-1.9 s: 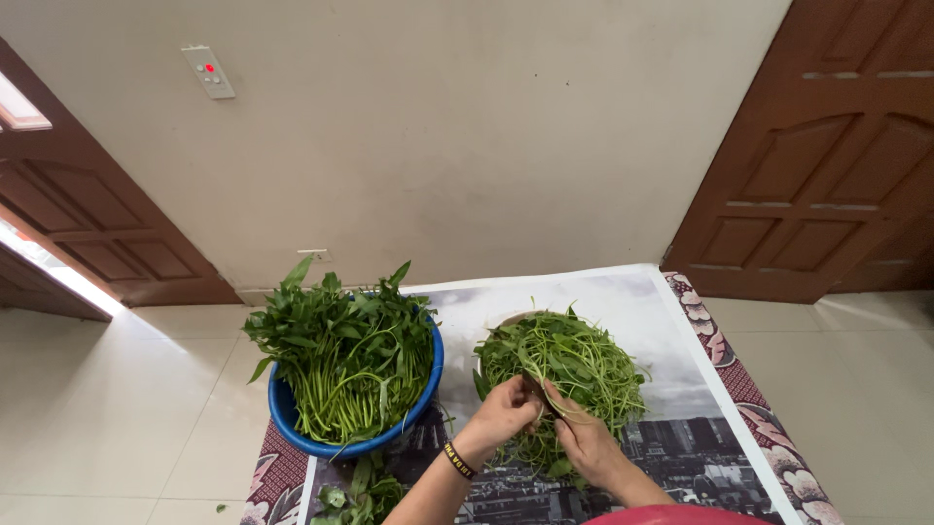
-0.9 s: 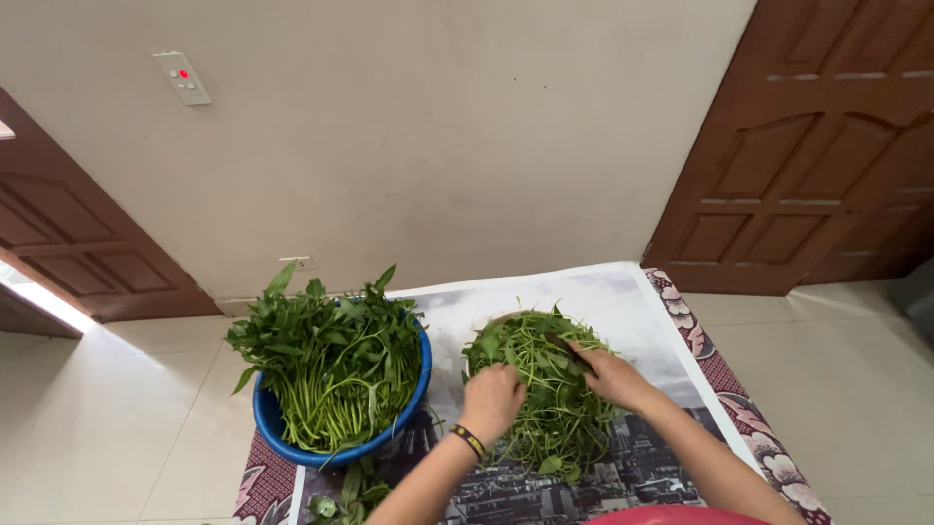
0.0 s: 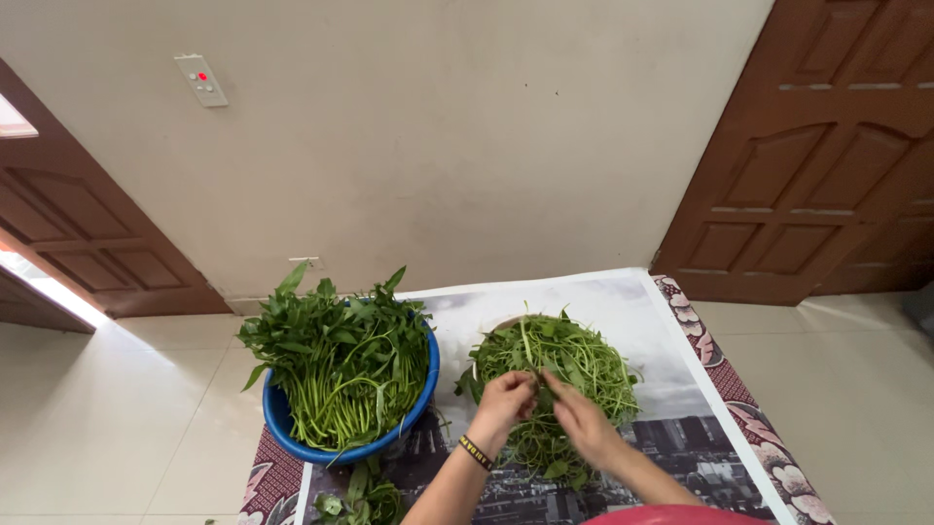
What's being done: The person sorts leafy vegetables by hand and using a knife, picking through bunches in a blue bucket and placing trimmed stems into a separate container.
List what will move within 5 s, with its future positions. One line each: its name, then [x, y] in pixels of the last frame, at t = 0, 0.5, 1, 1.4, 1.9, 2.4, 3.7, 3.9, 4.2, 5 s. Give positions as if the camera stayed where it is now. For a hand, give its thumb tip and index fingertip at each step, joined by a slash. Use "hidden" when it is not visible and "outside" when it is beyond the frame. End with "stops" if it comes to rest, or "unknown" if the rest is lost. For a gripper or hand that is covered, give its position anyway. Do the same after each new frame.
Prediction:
dark-bladed knife: [544, 386] [553, 382] [546, 388] [540, 386] [549, 387] [547, 381] [495, 426] [517, 424] [529, 417] [540, 404]
water spinach stem: [527, 350] [541, 360] [521, 349] [532, 350] [541, 368] [538, 392] [466, 341] [502, 343] [514, 343] [543, 368]
left hand: [533, 384]/[536, 387] [545, 405]/[545, 374] [527, 387]/[531, 382] [534, 391]/[541, 379] [538, 421]/[538, 380] [537, 418]/[534, 376] [463, 377]/[469, 381] [499, 375]/[505, 378] [516, 374]/[520, 378] [541, 409]/[545, 402]
right hand: [554, 401]/[544, 361] [559, 395]/[550, 359] [557, 406]/[547, 369] [555, 407]/[543, 364] [562, 405]/[551, 373] [559, 398]/[549, 388] [518, 451]/[506, 405] [535, 451]/[524, 402] [551, 447]/[542, 399] [560, 431]/[550, 388]

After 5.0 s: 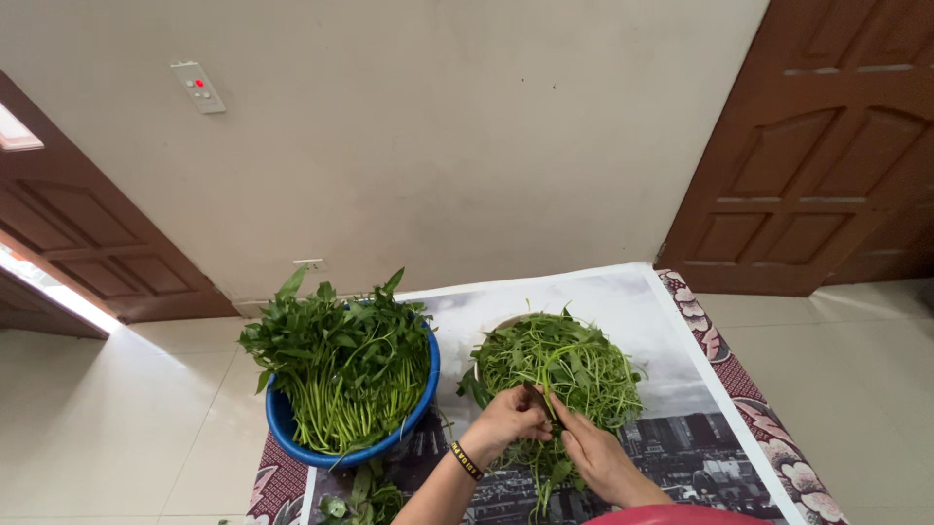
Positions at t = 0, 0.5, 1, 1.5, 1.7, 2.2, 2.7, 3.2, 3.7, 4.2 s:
dark-bladed knife: [544, 407] [560, 398] [572, 374] [542, 410] [540, 407] [568, 384] [543, 404] [559, 385] [585, 369] [586, 335]
water spinach stem: [547, 370] [556, 386] [558, 393] [533, 361] [541, 362] [558, 386] [527, 368] [551, 385] [541, 376] [576, 389]
left hand: [546, 412]/[550, 404] [550, 443]/[549, 386] [550, 447]/[556, 380] [528, 393]/[530, 388] [538, 402]/[541, 398] [551, 427]/[556, 384] [525, 387]/[528, 382] [545, 428]/[546, 377] [532, 384]/[531, 364] [563, 429]/[568, 431]
right hand: [564, 433]/[554, 390] [564, 409]/[558, 376] [574, 388]/[573, 361] [556, 433]/[550, 391] [557, 438]/[551, 393] [570, 401]/[565, 369] [558, 422]/[551, 380] [566, 402]/[557, 368] [592, 392]/[583, 348] [576, 360]/[576, 335]

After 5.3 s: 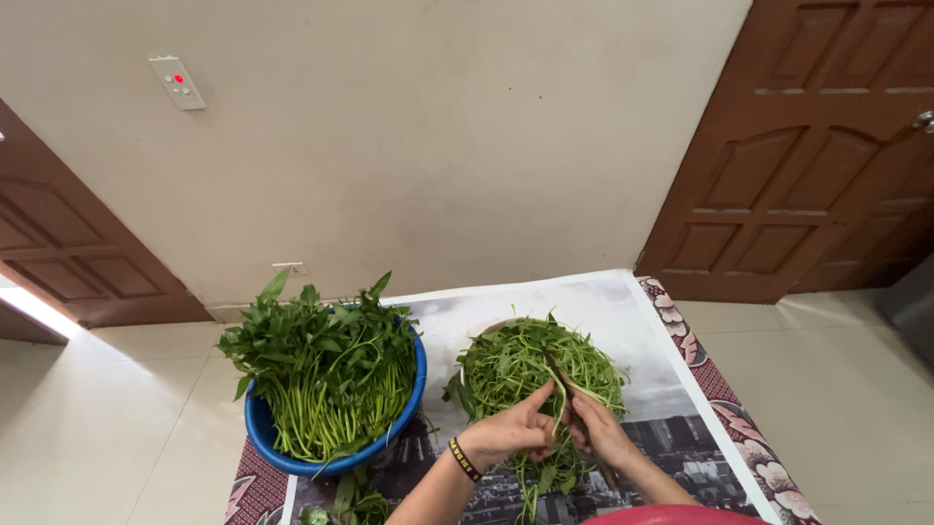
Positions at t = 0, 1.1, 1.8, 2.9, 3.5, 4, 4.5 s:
dark-bladed knife: [560, 379] [546, 399] [565, 352] [535, 431] [538, 417] [558, 402] [556, 370]
water spinach stem: [562, 397] [539, 411] hidden hidden hidden hidden hidden
water spinach stem: hidden hidden hidden [524, 349] [547, 380] [551, 394] [545, 395]
left hand: [547, 441]/[549, 384] [539, 436]/[548, 397] [300, 419]/[303, 419] [520, 384]/[526, 388] [538, 420]/[543, 414] [543, 448]/[541, 398] [540, 448]/[541, 391]
right hand: [579, 402]/[560, 403] [557, 416]/[544, 389] [578, 379]/[574, 359] [551, 461]/[544, 415] [558, 446]/[551, 403] [564, 419]/[556, 386] [564, 387]/[558, 370]

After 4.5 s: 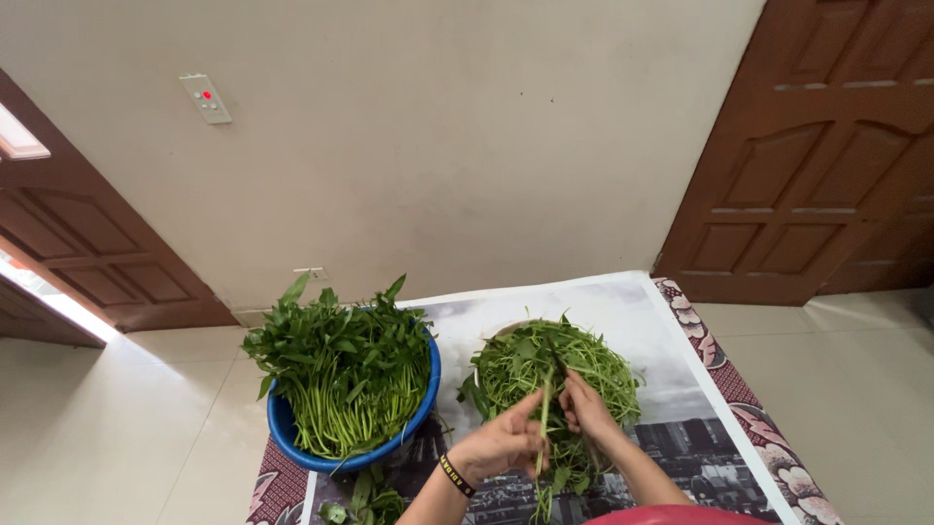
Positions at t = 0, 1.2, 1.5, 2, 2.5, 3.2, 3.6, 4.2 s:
dark-bladed knife: [562, 367] [540, 411] [548, 395] [545, 362] [544, 411] [553, 352] [563, 382] [590, 365]
water spinach stem: [549, 391] [531, 353] [535, 360] [547, 388] [519, 354] [538, 373] [550, 405] [565, 379]
left hand: [543, 443]/[545, 388] [534, 399]/[535, 397] [541, 426]/[541, 388] [538, 447]/[545, 385] [522, 393]/[527, 386] [536, 415]/[527, 349] [542, 428]/[542, 425] [550, 410]/[560, 414]
right hand: [570, 385]/[564, 368] [554, 434]/[547, 393] [558, 414]/[548, 379] [556, 382]/[542, 378] [555, 430]/[549, 383] [555, 363]/[548, 335] [561, 410]/[559, 358] [572, 377]/[588, 334]

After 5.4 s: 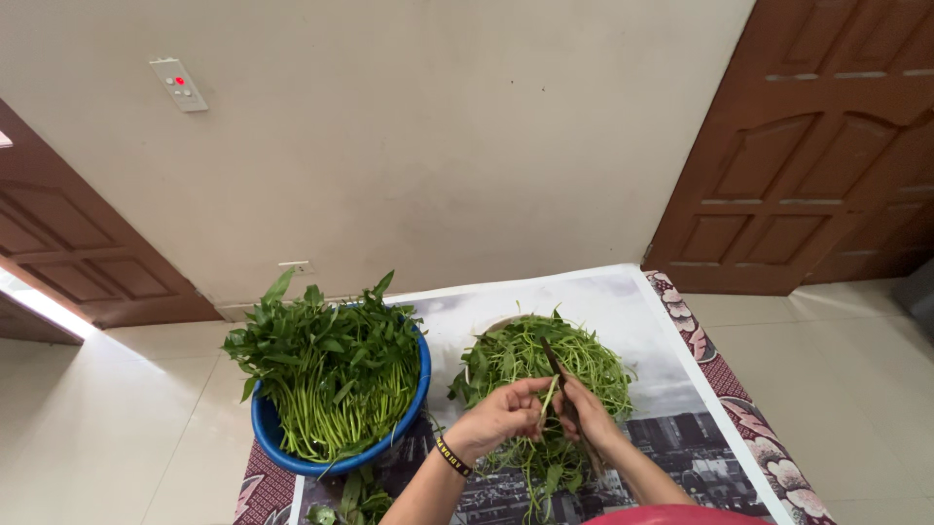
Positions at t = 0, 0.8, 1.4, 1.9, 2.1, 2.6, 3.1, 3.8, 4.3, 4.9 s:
dark-bladed knife: [559, 375] [560, 397] [560, 366] [593, 382] [581, 381] [549, 386] [527, 422] [534, 406] [545, 384] [574, 363]
water spinach stem: hidden hidden hidden hidden hidden [455, 354] [530, 349] [544, 372] [540, 398] hidden
left hand: [539, 416]/[552, 383] [546, 410]/[551, 386] [552, 437]/[565, 381] [316, 398]/[308, 403] [300, 413]/[295, 418] [440, 394]/[443, 389] [521, 376]/[523, 368] [531, 400]/[540, 390] [535, 430]/[538, 384] [303, 402]/[299, 401]
right hand: [566, 387]/[554, 370] [567, 415]/[560, 377] [574, 379]/[564, 377] [586, 392]/[588, 368] [577, 394]/[575, 374] [563, 403]/[551, 385] [546, 453]/[536, 408] [550, 436]/[544, 390] [559, 408]/[550, 380] [580, 382]/[580, 360]

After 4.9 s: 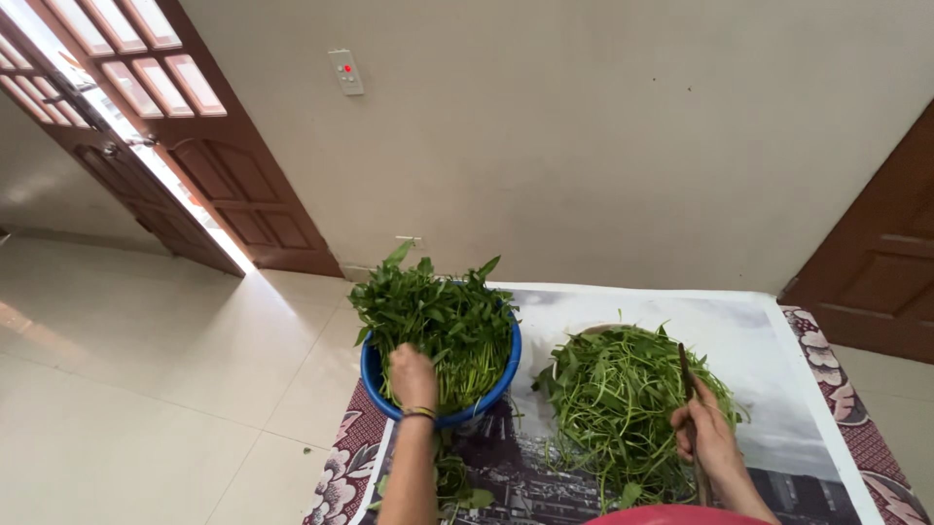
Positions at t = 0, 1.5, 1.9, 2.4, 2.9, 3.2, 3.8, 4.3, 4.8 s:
dark-bladed knife: [687, 379] [636, 412] [644, 432] [657, 425] [626, 415] [612, 419] [641, 388] [601, 420] [612, 407]
water spinach stem: hidden [577, 357] [632, 362] [633, 367] [631, 395] [609, 403] [626, 404] [604, 379] [604, 392]
left hand: [415, 354]/[412, 353] [583, 380]/[583, 380] [633, 372]/[636, 372] [636, 371]/[636, 372] [620, 414]/[625, 413] [605, 431]/[611, 423] [613, 444]/[623, 389] [593, 414]/[601, 409] [597, 441]/[601, 392]
right hand: [691, 400]/[695, 378] [646, 436]/[639, 399] [655, 465]/[654, 417] [665, 455]/[664, 409] [645, 450]/[638, 406] [626, 443]/[618, 400] [649, 384]/[652, 350] [616, 453]/[609, 407] [621, 428]/[613, 396]

